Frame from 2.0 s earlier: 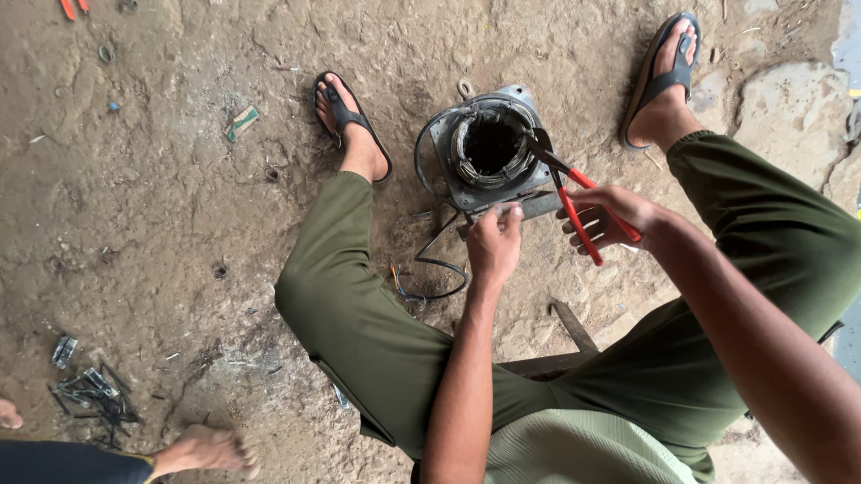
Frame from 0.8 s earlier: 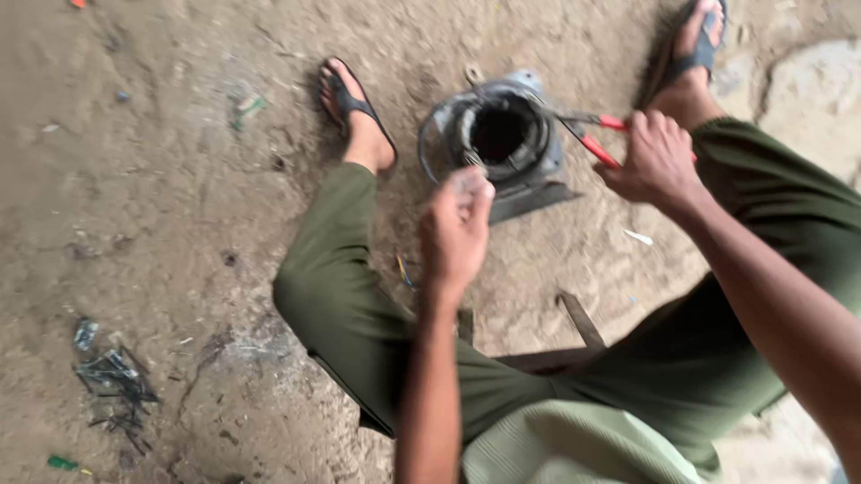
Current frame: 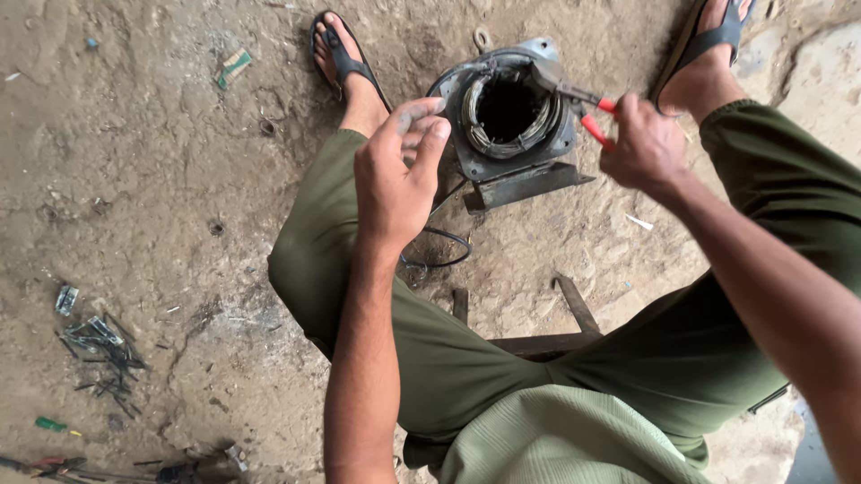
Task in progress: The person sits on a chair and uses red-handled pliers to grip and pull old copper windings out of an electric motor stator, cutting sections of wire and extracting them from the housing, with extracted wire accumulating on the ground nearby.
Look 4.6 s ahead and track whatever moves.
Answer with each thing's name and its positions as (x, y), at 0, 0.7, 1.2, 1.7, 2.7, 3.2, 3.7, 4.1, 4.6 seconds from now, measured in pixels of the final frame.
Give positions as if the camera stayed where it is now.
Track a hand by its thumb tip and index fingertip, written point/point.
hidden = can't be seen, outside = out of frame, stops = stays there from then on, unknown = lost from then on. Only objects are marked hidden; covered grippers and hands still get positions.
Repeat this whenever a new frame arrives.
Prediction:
red-handled cutting pliers: (592, 110) (610, 100) (589, 106) (586, 98) (586, 102) (573, 97) (572, 100) stops
left hand: (444, 124)/(437, 103) (431, 110)/(433, 92) (434, 116)/(430, 98) (431, 115)/(426, 97) (444, 116)/(438, 107) (442, 125)/(433, 110) (454, 120)/(445, 105) stops
right hand: (616, 147)/(624, 117) (590, 136)/(590, 131) (599, 152)/(618, 105) (608, 140)/(613, 98) (572, 139)/(573, 134) (594, 145)/(596, 101) (565, 148)/(574, 135) (577, 152)/(591, 108) (595, 143)/(596, 105)

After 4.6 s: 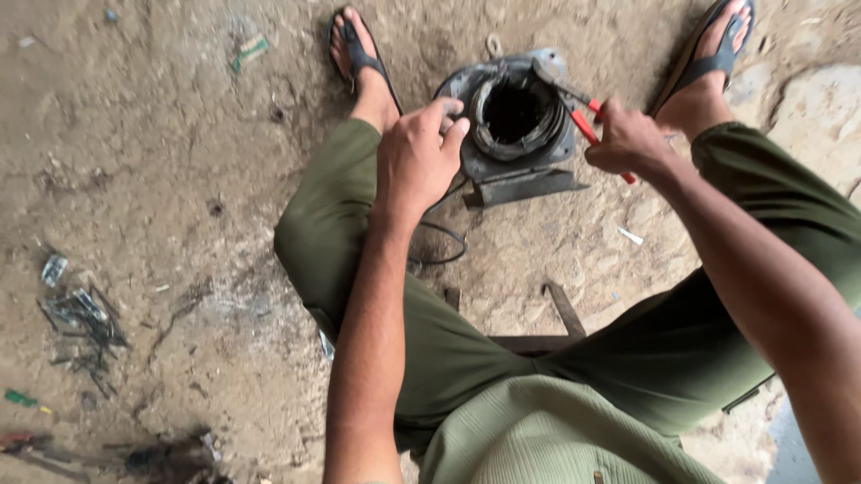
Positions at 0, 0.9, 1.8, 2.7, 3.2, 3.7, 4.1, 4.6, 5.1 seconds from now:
red-handled cutting pliers: (585, 113) (587, 116) (587, 111) (608, 108) (621, 106) (613, 150) (612, 150) (607, 156) (616, 146)
left hand: (466, 122)/(459, 106) (461, 124)/(452, 110) (464, 125)/(457, 110) (496, 70)/(486, 49) (479, 115)/(472, 98) (482, 123)/(473, 107) (480, 123)/(471, 107) (498, 138)/(491, 123) (517, 136)/(507, 123)

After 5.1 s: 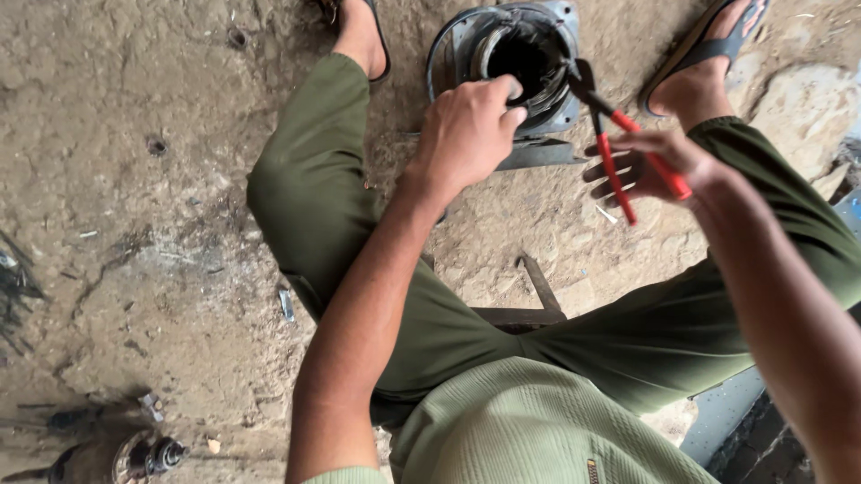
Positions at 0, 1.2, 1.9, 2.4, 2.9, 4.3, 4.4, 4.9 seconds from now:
red-handled cutting pliers: (612, 132) (607, 127) (622, 114) (613, 109) (636, 125) (618, 117) (638, 120) (587, 170)
left hand: (522, 109)/(512, 93) (517, 92)/(505, 67) (510, 66)/(496, 46) (514, 76)/(504, 48) (506, 80)/(492, 50) (495, 57)/(496, 31) (486, 55)/(485, 28) (497, 73)/(492, 47)
right hand: (613, 142)/(595, 151) (602, 137)/(599, 144) (630, 132)/(638, 118) (603, 116)/(595, 130) (628, 135)/(620, 147) (614, 120)/(635, 120) (620, 128)/(646, 116) (571, 175)/(563, 179)

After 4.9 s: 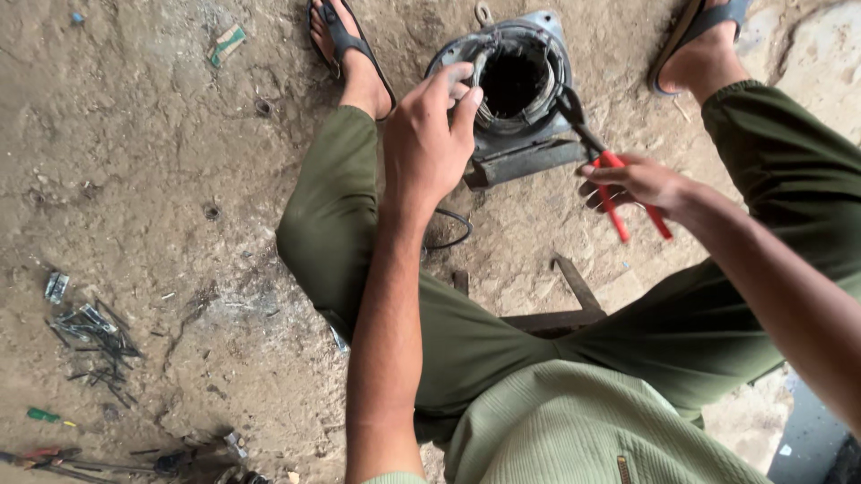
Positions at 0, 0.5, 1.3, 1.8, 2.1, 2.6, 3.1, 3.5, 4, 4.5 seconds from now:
red-handled cutting pliers: (601, 160) (607, 148) (611, 137) (617, 116) (617, 125) (623, 134) (593, 184) (549, 196) stops
left hand: (476, 90)/(468, 68) (488, 93)/(479, 73) (500, 86)/(489, 66) (501, 85)/(490, 70) (507, 79)/(486, 86) (491, 77)/(475, 61) (497, 84)/(482, 68) (497, 94)/(485, 78) (502, 107)/(492, 88) (503, 108)/(494, 94)
right hand: (584, 168)/(579, 173) (596, 180)/(620, 140) (620, 159)/(618, 128) (632, 122)/(626, 97) (632, 126)/(635, 120) (601, 158)/(607, 155) (598, 211)/(586, 193) (551, 213)/(528, 204) (560, 199)/(527, 199) (542, 206)/(523, 202)

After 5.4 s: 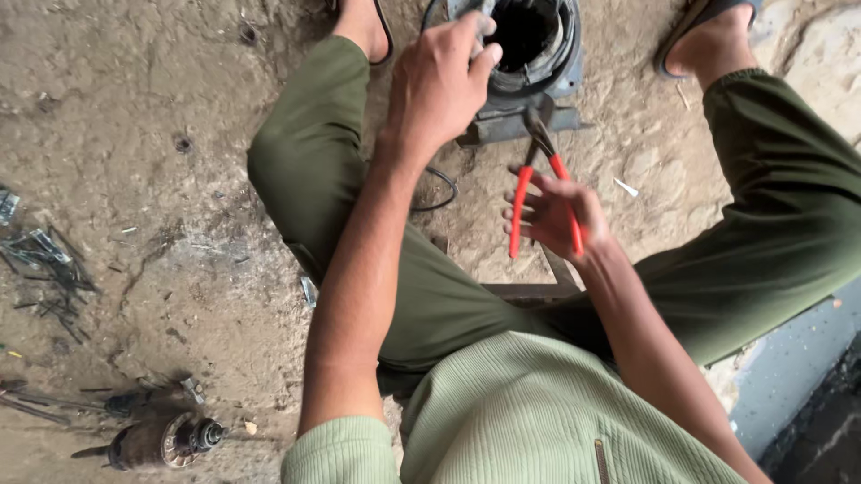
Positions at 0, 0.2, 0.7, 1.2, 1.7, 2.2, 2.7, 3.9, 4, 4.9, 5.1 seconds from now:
red-handled cutting pliers: (541, 167) (533, 156) (529, 161) (530, 159) (529, 159) (557, 196) (522, 167) (530, 177) (535, 186) (587, 149) (588, 148)
left hand: (496, 47)/(487, 24) (497, 45)/(488, 26) (500, 49)/(490, 30) (499, 51)/(490, 34) (494, 57)/(486, 38) (500, 51)/(485, 44) (494, 58)/(484, 41) (489, 44)/(484, 30) (488, 49)/(481, 33) (520, 72)/(514, 70) (526, 83)/(511, 80)
right hand: (547, 179)/(513, 168) (544, 167)/(500, 156) (543, 170)/(496, 160) (543, 171)/(497, 160) (519, 173)/(514, 171) (540, 223)/(531, 201) (521, 184)/(495, 172) (514, 191)/(515, 184) (517, 199)/(520, 190) (560, 198)/(614, 138) (568, 201)/(615, 137)

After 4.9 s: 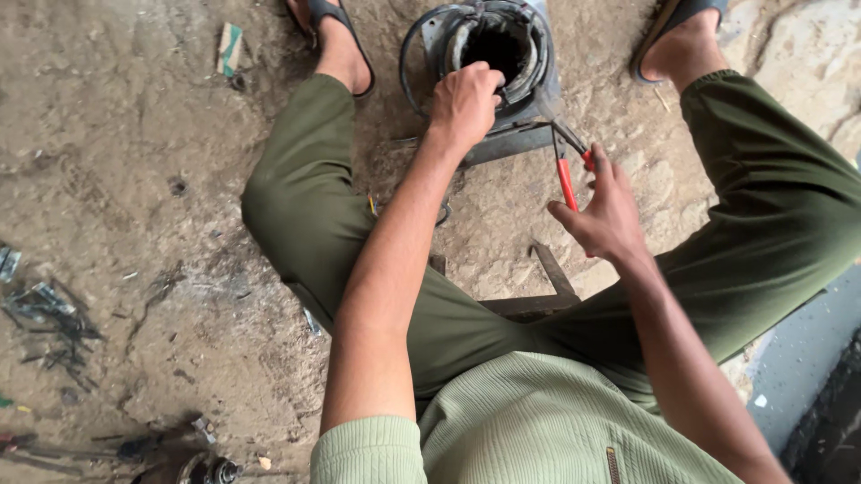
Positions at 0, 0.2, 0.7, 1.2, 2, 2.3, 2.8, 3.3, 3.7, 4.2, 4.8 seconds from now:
red-handled cutting pliers: (573, 159) (574, 157) (547, 175) (524, 186) (475, 181) (447, 176) (453, 174) (462, 175) (465, 176) (491, 167) (478, 167)
left hand: (500, 89)/(494, 88) (508, 99)/(492, 97) (497, 96)/(489, 97) (492, 96)/(485, 94) (493, 96)/(485, 92) (421, 97)/(411, 93) (368, 155)/(385, 151) (390, 177)/(404, 175) (383, 177)/(390, 170) (400, 154)/(394, 139) (405, 169)/(406, 164)
right hand: (551, 208)/(599, 145) (560, 210)/(600, 144) (538, 221)/(568, 159) (513, 216)/(513, 200) (465, 192)/(455, 180) (440, 172)/(421, 168) (451, 167)/(422, 165) (439, 168)/(436, 189) (456, 174)/(433, 181) (498, 166)/(445, 167) (454, 173)/(449, 184)

